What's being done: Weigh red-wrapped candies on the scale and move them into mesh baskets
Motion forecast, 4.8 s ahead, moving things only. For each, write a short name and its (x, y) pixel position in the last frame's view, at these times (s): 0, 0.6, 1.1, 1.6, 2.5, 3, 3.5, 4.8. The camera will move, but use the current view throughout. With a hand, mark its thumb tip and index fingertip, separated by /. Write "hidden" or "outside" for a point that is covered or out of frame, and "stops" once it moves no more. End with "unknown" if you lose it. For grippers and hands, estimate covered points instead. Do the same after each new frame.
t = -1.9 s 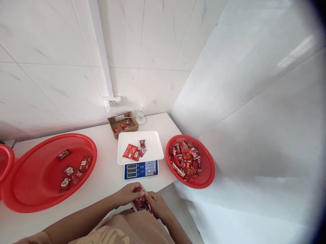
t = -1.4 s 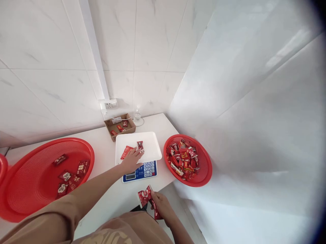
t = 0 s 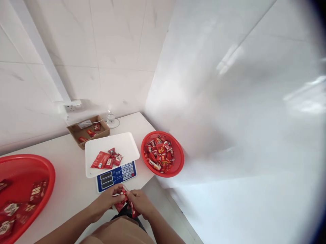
red mesh basket: outside outside outside outside outside outside outside (1, 216)
small orange-red candy: hidden hidden hidden (165, 158) (111, 194) (109, 164) (62, 170) (62, 170)
red and white square candy packet: (121, 200) (110, 196) (105, 200) (102, 202) (105, 212) (100, 208) (110, 210) hidden
left hand: (127, 195)/(127, 191) (117, 187)/(117, 184) (112, 188)/(113, 186) (107, 187)/(107, 189) (114, 190)/(112, 196) (104, 191)/(100, 194) (112, 202)/(110, 186) (73, 201)/(67, 189)
right hand: (126, 189)/(127, 203) (169, 158)/(165, 159) (165, 159)/(166, 157) (165, 159)/(166, 159) (116, 198)/(116, 199) (116, 166)/(115, 168) (108, 194)/(107, 192) unknown

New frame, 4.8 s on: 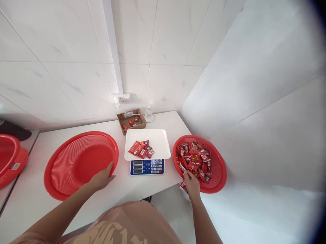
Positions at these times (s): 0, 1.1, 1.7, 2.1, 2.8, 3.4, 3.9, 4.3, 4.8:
large flat red candy packet: (135, 148) hidden (106, 148) (94, 155) stops
red candy packet with white emblem: (150, 153) (150, 153) (150, 153) (151, 142) hidden hidden (74, 174) stops
red and white square candy packet: hidden (181, 186) (180, 186) (181, 186) (166, 163) (142, 152) stops
left hand: (114, 173)/(112, 162) (148, 145)/(148, 143) (113, 144)/(112, 143) (144, 148)/(151, 143) (120, 154)/(119, 146) (113, 165)/(114, 160) (126, 169)/(126, 163) (131, 171)/(132, 166) (165, 178)/(161, 162)

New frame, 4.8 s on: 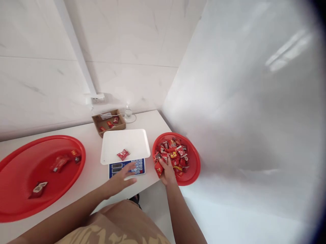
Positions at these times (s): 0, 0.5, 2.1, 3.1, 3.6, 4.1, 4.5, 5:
red candy packet with gold print: (158, 169) (117, 178) (105, 181) (106, 164) (124, 150) stops
dark red oblong candy: hidden (131, 165) (130, 156) stops
red candy with white lettering: (164, 157) (135, 160) (136, 149) (120, 144) stops
left hand: (137, 178)/(136, 163) (115, 169)/(118, 170) (104, 172)/(106, 174) (108, 166)/(107, 164) (119, 149)/(118, 142) (109, 185)/(107, 189) (113, 188)/(109, 193) (119, 190)/(111, 198)
right hand: (160, 159)/(164, 153) (131, 161)/(133, 161) (129, 150)/(132, 147) (131, 160)/(132, 156) (147, 180)/(148, 176) (141, 189)/(141, 184) (146, 185)/(144, 181) (178, 172)/(176, 169)

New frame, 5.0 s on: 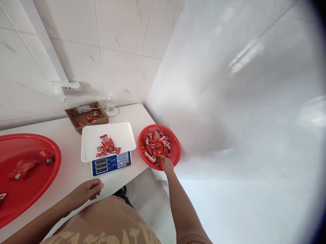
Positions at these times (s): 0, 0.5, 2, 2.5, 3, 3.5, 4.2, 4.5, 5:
red mesh basket: outside outside outside outside outside outside outside outside (4, 174)
small orange-red candy: hidden hidden (159, 161) (123, 149) (116, 137) stops
left hand: (106, 184)/(98, 193) (102, 181)/(99, 188) (102, 185)/(101, 188) (103, 188)/(102, 189) (92, 192)/(92, 192) (68, 170)/(67, 161) (3, 166)/outside (2, 170)/outside (70, 171)/(67, 158)
right hand: (163, 160)/(161, 158) (162, 159)/(163, 157) (160, 160)/(159, 159) (126, 149)/(124, 149) (146, 162)/(148, 156) stops

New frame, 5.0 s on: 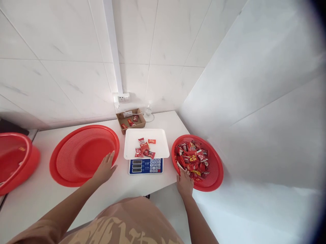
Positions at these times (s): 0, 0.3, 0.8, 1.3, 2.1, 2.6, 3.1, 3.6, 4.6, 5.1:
red and white square candy packet: (139, 152) (139, 152) (139, 152) (139, 151) (93, 144) stops
red candy packet with gold print: (145, 147) (144, 146) (104, 142) (83, 158) stops
dark red oblong candy: (150, 155) (150, 155) (150, 155) (150, 155) (150, 155) (150, 155) (146, 137) (112, 154) stops
red candy with white lettering: (141, 142) (141, 142) (141, 142) (141, 142) (141, 142) (149, 137) hidden hidden (93, 157) (93, 157)
small orange-red candy: (152, 141) (152, 141) (152, 141) (152, 141) (152, 141) (154, 142) hidden hidden (105, 158) (105, 158)
long red and white candy bar: hidden hidden hidden hidden hidden hidden hidden (181, 166) (144, 148) (144, 148)
left hand: (117, 163)/(115, 152) (142, 149)/(142, 144) (112, 142)/(112, 140) (145, 157)/(148, 152) (126, 151)/(124, 142) (155, 151)/(156, 141) (145, 140)/(145, 140) (107, 153)/(106, 147) (129, 164)/(129, 157) (131, 169)/(132, 161)
right hand: (180, 174)/(180, 168) (179, 174)/(180, 168) (180, 174)/(180, 168) (180, 174)/(180, 167) (179, 174)/(180, 167) (179, 174)/(179, 168) (178, 174)/(179, 167) (181, 166)/(181, 164) (181, 170)/(187, 164) unknown

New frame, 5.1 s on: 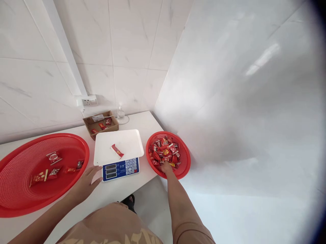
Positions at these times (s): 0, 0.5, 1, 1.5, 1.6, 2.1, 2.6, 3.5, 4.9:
handful of red-wrapped candies: hidden hidden (129, 162) (110, 176) (108, 177) (105, 182) (101, 177) (97, 184) (98, 186)
left hand: (101, 175)/(102, 168) (110, 174)/(112, 169) (128, 164)/(127, 156) (113, 168)/(114, 171) (112, 170)/(113, 173) (108, 174)/(110, 178) (103, 170)/(103, 173) (100, 172)/(102, 172) (101, 175)/(103, 174)

